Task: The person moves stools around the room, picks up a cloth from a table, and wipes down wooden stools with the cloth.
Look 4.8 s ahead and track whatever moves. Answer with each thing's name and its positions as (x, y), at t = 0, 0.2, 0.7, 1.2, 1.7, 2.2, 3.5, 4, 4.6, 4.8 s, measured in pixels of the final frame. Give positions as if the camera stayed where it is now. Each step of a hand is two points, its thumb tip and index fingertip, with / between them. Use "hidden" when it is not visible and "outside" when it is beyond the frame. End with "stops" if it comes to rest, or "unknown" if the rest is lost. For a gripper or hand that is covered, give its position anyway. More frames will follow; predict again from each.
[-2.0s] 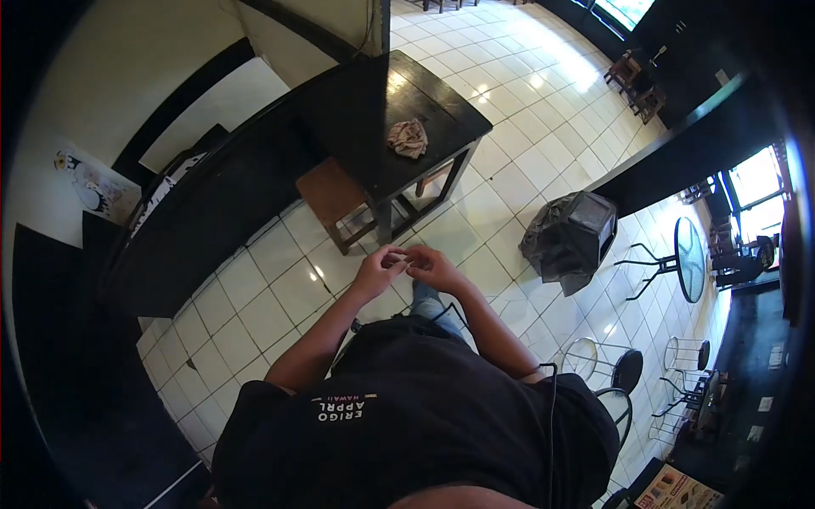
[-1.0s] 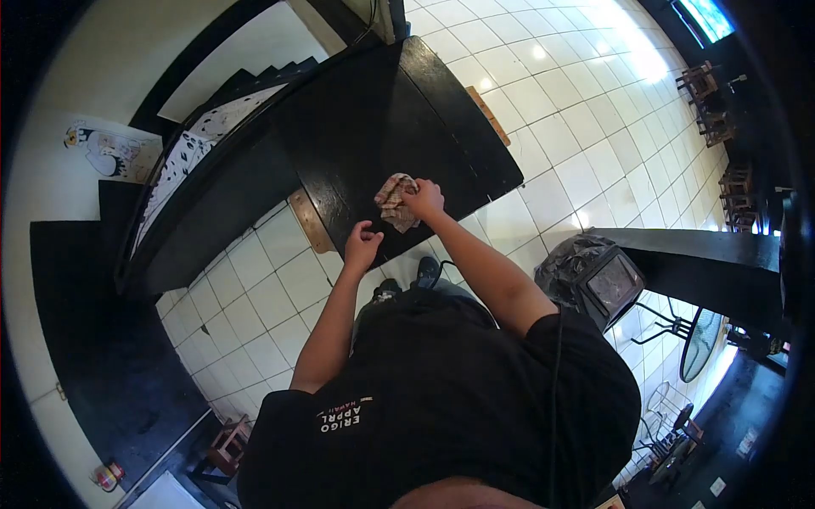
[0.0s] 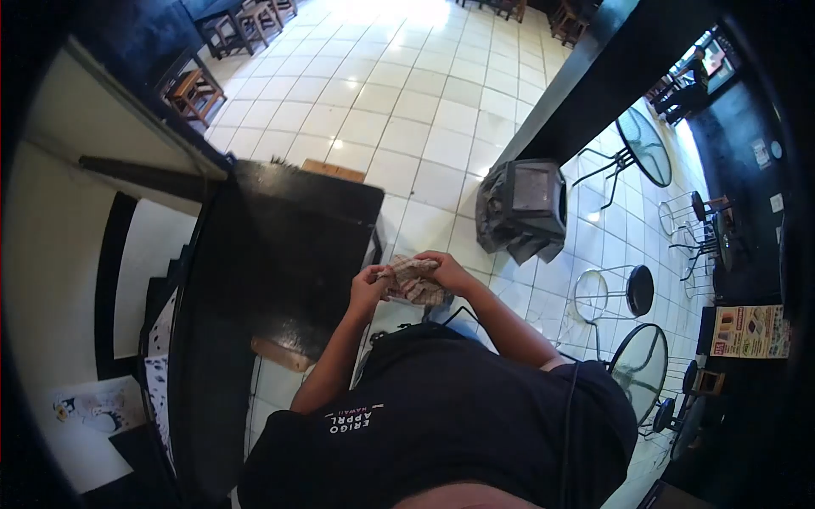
checkered cloth: (413, 280) (462, 235) (485, 154) (440, 50) (401, 17) (348, 4) outside outside (208, 1) (199, 8)
left hand: (389, 273)/(388, 270) (438, 240)/(433, 236) (464, 174)/(456, 167) (435, 67)/(432, 66) (396, 32)/(385, 32) (348, 25)/(343, 26) (257, 8)/(255, 8) (240, 2)/(239, 5) (211, 11)/(210, 11) (202, 19)/(201, 20)
right hand: (418, 273)/(414, 262) (462, 232)/(459, 222) (483, 165)/(469, 155) (445, 64)/(439, 66) (405, 28)/(395, 30) (354, 16)/(344, 20) (265, 0)/(260, 4) outside/(240, 2) (211, 3)/(207, 9) (203, 11)/(199, 17)

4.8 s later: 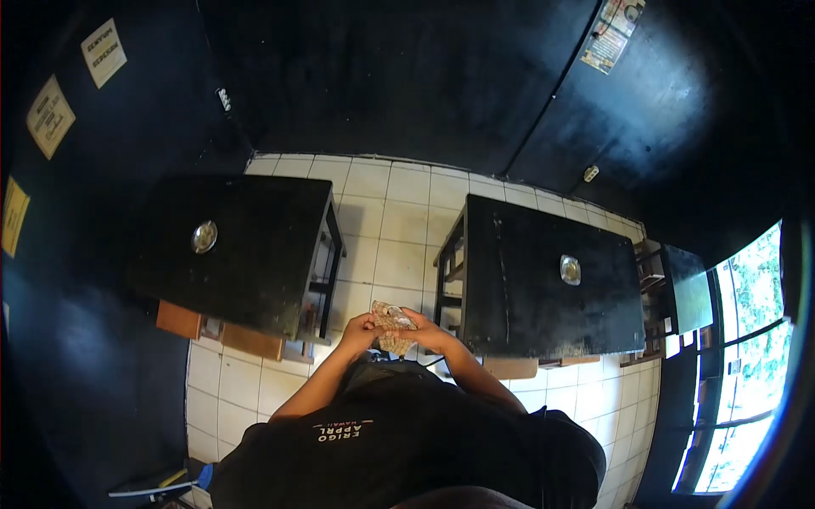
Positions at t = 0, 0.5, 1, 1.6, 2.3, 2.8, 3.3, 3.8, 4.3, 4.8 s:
checkered cloth: (393, 327) (405, 195) (388, 125) (324, 88) (255, 95) (228, 124) (212, 154) (204, 182) (213, 188) (220, 173)
left hand: (383, 329)/(382, 323) (382, 192)/(379, 190) (370, 133)/(367, 134) (320, 91)/(317, 92) (260, 98)/(256, 103) (232, 124)/(231, 132) (239, 161)/(242, 164) (232, 194)/(242, 204) (238, 190)/(245, 199) (244, 180)/(250, 188)
right hand: (395, 336)/(390, 312) (411, 197)/(412, 189) (395, 124)/(383, 119) (328, 86)/(320, 88) (256, 91)/(250, 96) (228, 119)/(224, 124) (213, 151)/(213, 157) (204, 178)/(199, 185) (217, 183)/(209, 192) (224, 169)/(217, 177)

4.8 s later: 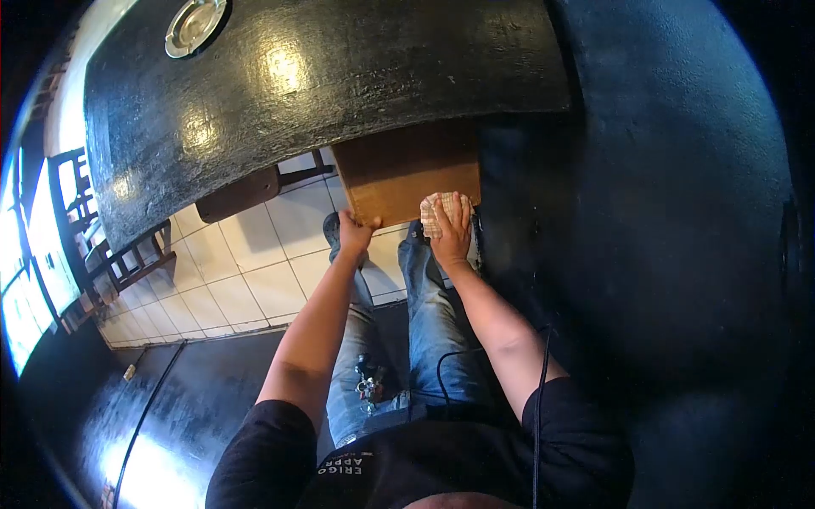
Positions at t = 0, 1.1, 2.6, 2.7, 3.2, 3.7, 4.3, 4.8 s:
checkered cloth: (444, 213) (377, 191) (469, 176) (473, 185) (464, 171) (363, 181) (354, 159) (442, 134)
wooden stool with square brown seat: (407, 172) (413, 168) (401, 191) (404, 194) (410, 202) (420, 201) (414, 200) (402, 205)
left hand: (378, 218)/(355, 207) (381, 214)/(364, 196) (388, 254)/(367, 243) (389, 256)/(368, 244) (400, 253)/(352, 230) (398, 241)/(350, 233) (399, 255)/(351, 227) (398, 255)/(353, 225)
right hand: (440, 225)/(439, 199) (379, 204)/(363, 185) (468, 185)/(476, 173) (470, 194)/(479, 182) (447, 183)/(456, 158) (370, 195)/(369, 176) (349, 166)/(346, 148) (442, 139)/(449, 131)

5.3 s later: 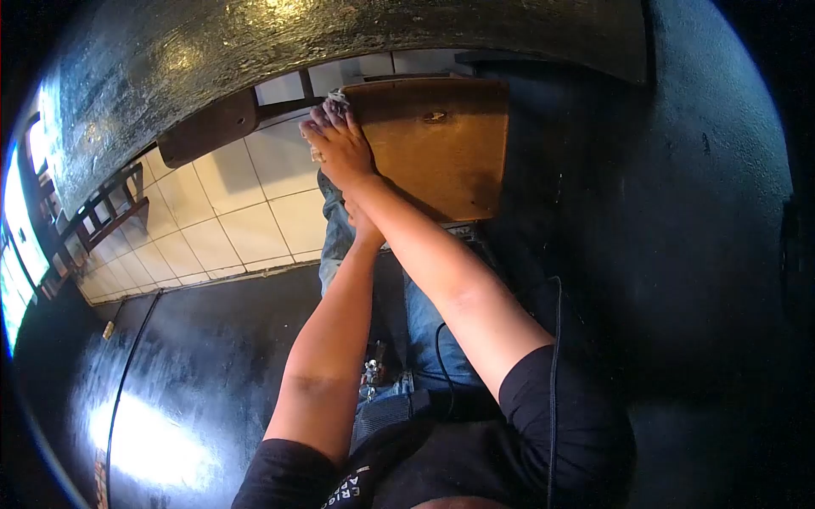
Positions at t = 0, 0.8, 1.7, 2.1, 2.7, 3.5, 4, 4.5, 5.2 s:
checkered cloth: (329, 121) (436, 217) (399, 199) (482, 175) (410, 71) (498, 173) (505, 106) (498, 199) (451, 68)
left hand: (395, 198)/(351, 178) (395, 193)/(352, 169) (354, 181)/(360, 167) (395, 196)/(358, 172) stops
right hand: (315, 148)/(306, 123) (426, 239)/(430, 217) (396, 231)/(386, 216) (462, 197)/(471, 175) (401, 92)/(408, 68) (493, 177)/(495, 174) (495, 95)/(497, 108) (486, 189)/(492, 193) (439, 67)/(450, 64)

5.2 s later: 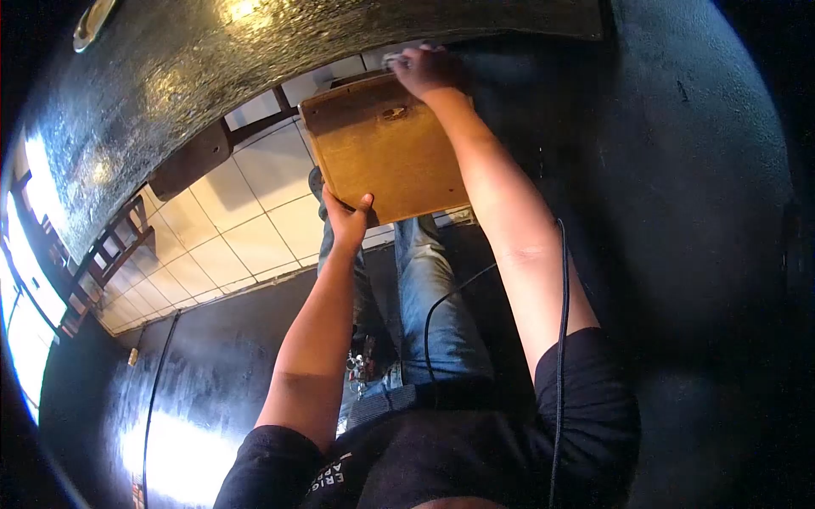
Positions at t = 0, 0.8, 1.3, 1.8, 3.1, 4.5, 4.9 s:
checkered cloth: (405, 59) (306, 183) (304, 110) (454, 59) (475, 198) hidden hidden
wooden stool with square brown seat: (388, 148) (397, 139) (400, 144) hidden (393, 144) (373, 106) (373, 110)
right hand: (392, 60)/(405, 54) (305, 191)/(308, 191) (305, 117)/(294, 108) (467, 72)/(469, 50) (475, 181)/(462, 171) unknown

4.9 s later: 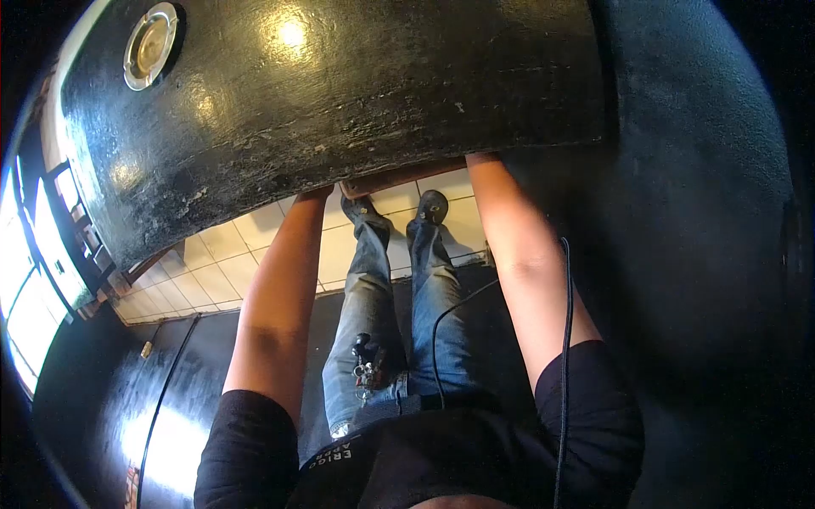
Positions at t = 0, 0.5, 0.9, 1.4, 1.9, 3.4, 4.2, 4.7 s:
left hand: (317, 145)/(324, 128) (337, 156)/(330, 135) (333, 163)/(331, 140) (332, 148)/(330, 128) (337, 158)/(335, 137) unknown

